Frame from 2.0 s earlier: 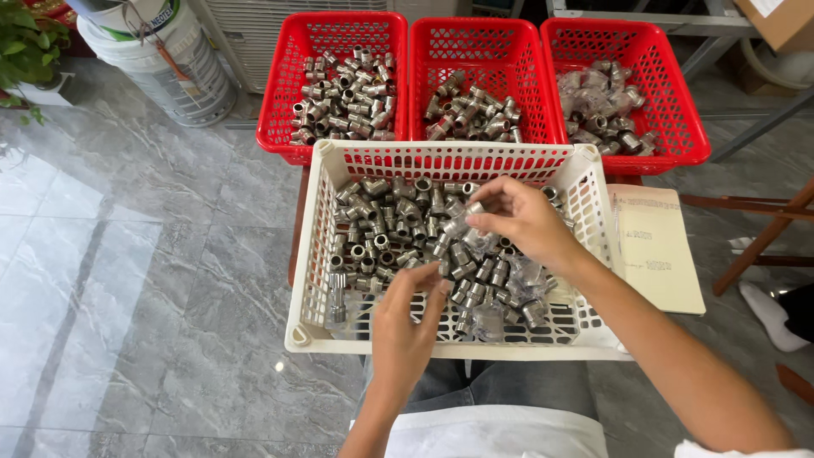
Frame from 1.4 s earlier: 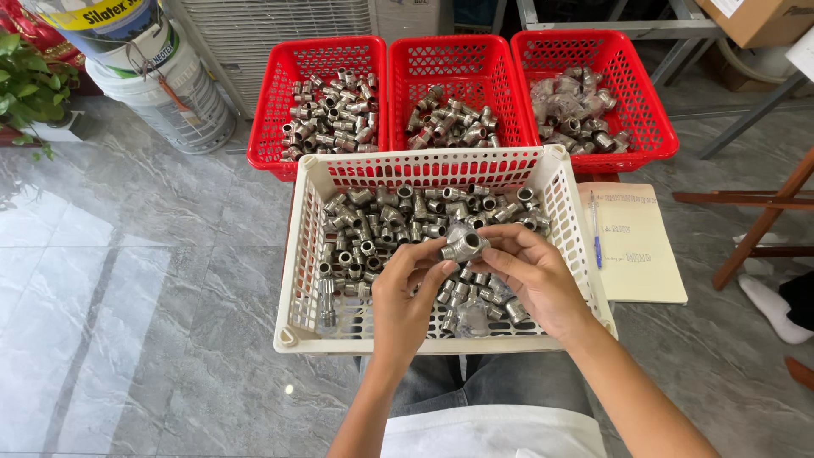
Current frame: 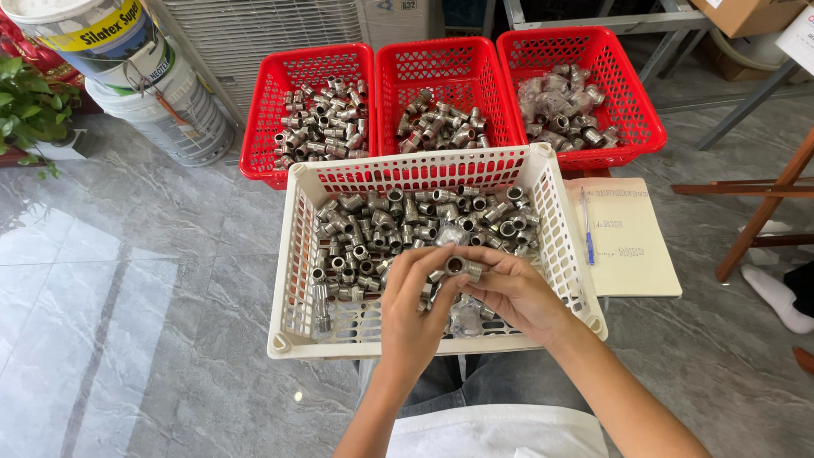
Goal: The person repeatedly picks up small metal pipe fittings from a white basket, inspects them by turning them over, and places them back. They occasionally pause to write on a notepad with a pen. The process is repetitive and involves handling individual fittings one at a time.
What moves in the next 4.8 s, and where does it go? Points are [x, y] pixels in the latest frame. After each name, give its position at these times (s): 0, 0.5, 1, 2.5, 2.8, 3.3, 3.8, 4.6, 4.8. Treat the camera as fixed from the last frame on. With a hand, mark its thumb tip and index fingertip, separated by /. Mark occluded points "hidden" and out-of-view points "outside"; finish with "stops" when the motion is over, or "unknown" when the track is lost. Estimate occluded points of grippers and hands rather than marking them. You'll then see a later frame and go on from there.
steel tee pipe fitting: [464, 268] [439, 263] [435, 263] [465, 257] [457, 257] [454, 263] [447, 255] [448, 271] [452, 263]
left hand: [463, 272]/[453, 245] [419, 251]/[430, 232] [425, 263]/[445, 252] [451, 282]/[453, 257] [451, 283]/[436, 253] [459, 280]/[457, 259] [430, 265]/[424, 233] [429, 268]/[450, 259] [426, 267]/[449, 277]
right hand: [472, 275]/[453, 251] [455, 291]/[454, 260] [445, 288]/[442, 257] [479, 248]/[461, 228] [479, 254]/[469, 223] [466, 256]/[449, 232] [470, 268]/[462, 247] [457, 281]/[454, 250] [461, 273]/[464, 249]

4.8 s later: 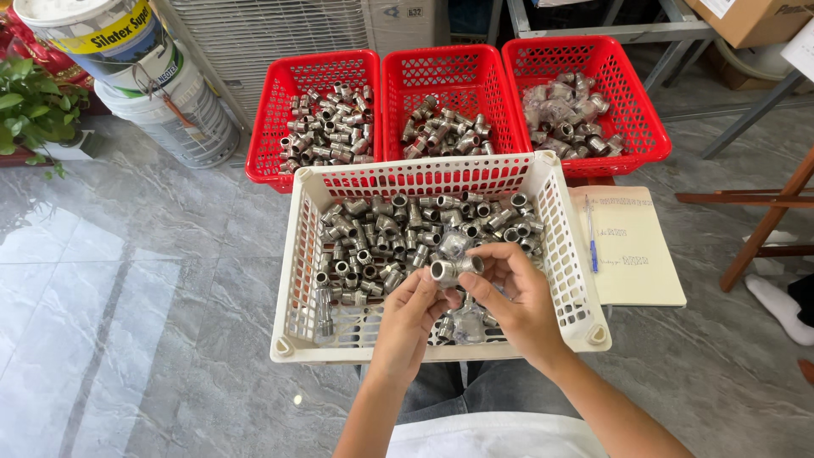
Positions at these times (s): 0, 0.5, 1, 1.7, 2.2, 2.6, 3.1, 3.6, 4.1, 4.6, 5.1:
steel tee pipe fitting: [455, 270] [455, 271] [435, 126] [447, 131] stops
long shiny ribbed pipe fitting: [324, 313] [324, 313] [324, 313] [324, 309] [420, 252] [455, 268] [452, 275] [455, 278] [453, 258] [449, 252] [458, 238]
left hand: [430, 274]/[453, 284] [422, 276]/[443, 298] [425, 334]/[432, 328] [425, 374]/[430, 368] [400, 282]/[375, 251] [442, 283]/[427, 257] [463, 295]/[446, 270] [466, 300]/[455, 279] [441, 285]/[434, 260] [430, 264]/[424, 242] [436, 249]/[434, 230]
right hand: [466, 280]/[468, 257] [464, 266]/[464, 265] [424, 166]/[421, 151] [320, 300]/[323, 293] [451, 255]/[444, 234] [490, 276]/[478, 249] [473, 271]/[453, 249] [467, 269]/[445, 241] [481, 262]/[472, 228] [474, 270]/[479, 240] [486, 248]/[489, 222]

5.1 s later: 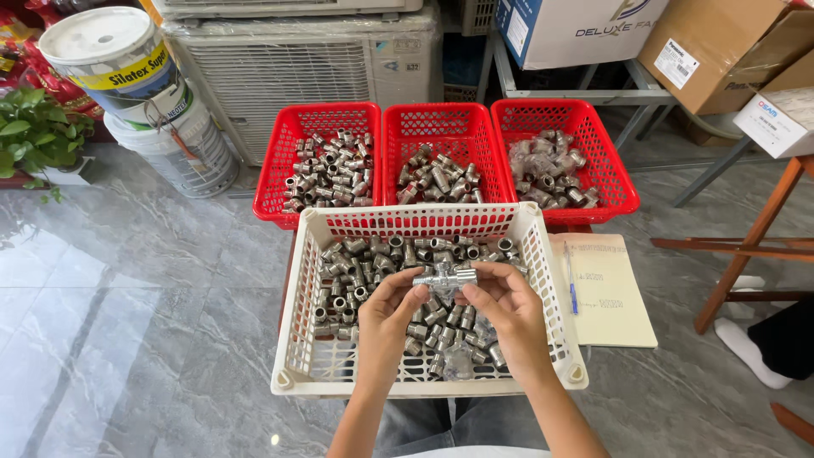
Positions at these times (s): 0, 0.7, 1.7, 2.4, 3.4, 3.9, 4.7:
long shiny ribbed pipe fitting: [444, 280] [428, 244] [432, 245] [426, 248] [453, 246] [444, 153] [444, 153]
left hand: [424, 289]/[423, 271] [411, 253]/[407, 233] [416, 246]/[418, 223] [421, 243]/[412, 213] [396, 263]/[393, 247] [367, 281]/[363, 268] [394, 296]/[393, 284]
right hand: [468, 290]/[471, 266] [449, 255]/[454, 224] [433, 263]/[441, 239] [432, 269]/[447, 268] [466, 254]/[466, 236] [484, 181]/[483, 163] [483, 287]/[471, 266]

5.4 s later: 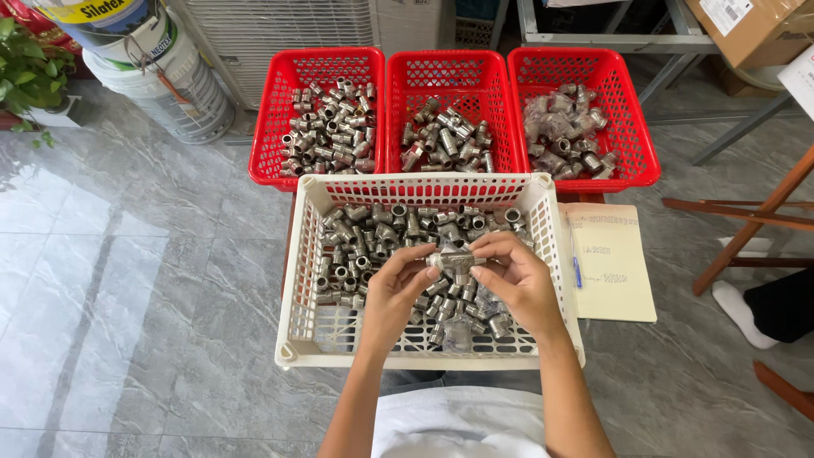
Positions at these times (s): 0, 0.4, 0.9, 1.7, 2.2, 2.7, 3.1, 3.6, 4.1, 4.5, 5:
threaded steel tee pipe fitting: [455, 261] [457, 260] [458, 262] [458, 262] [459, 256] [451, 261] [448, 267] [459, 283] [463, 283] [449, 288] [458, 275]
left hand: [438, 271]/[434, 246] [438, 274]/[436, 249] [436, 272]/[434, 249] [432, 263]/[445, 253] [442, 271]/[433, 247] [451, 276]/[444, 255] [431, 269]/[424, 250] [437, 259]/[432, 294] [438, 261]/[428, 308] [431, 256]/[435, 304] [427, 260]/[445, 287]
right hand: [474, 271]/[477, 255] [473, 268]/[479, 246] [477, 275]/[486, 251] [477, 275]/[482, 250] [485, 264]/[481, 247] [470, 270]/[457, 258] [479, 271]/[473, 278] [488, 254]/[488, 299] [489, 256]/[471, 268] [454, 300]/[456, 269] [472, 281]/[469, 262]

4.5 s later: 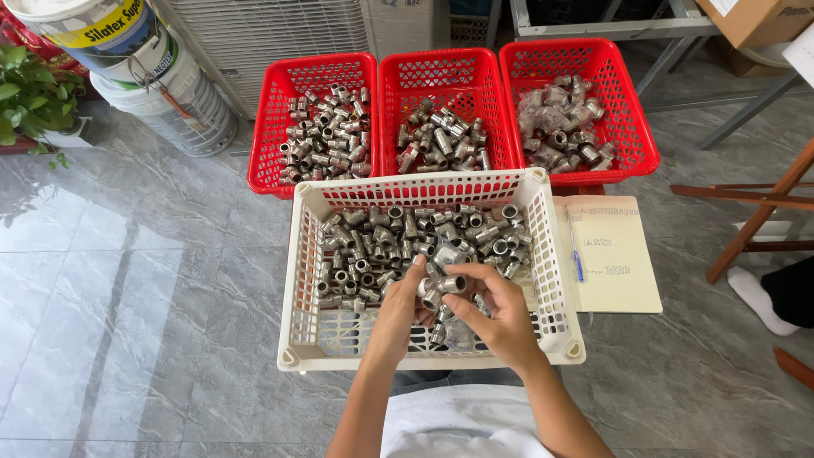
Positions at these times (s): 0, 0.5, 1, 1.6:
threaded steel tee pipe fitting: [441, 289] [451, 276] [456, 272] [476, 176]
left hand: [424, 258]/[429, 305] [418, 263]/[439, 288] [453, 285]/[449, 269] [464, 294]/[459, 276]
right hand: [446, 301]/[447, 270] [464, 282]/[461, 262] [479, 272]/[459, 261] [490, 172]/[491, 180]

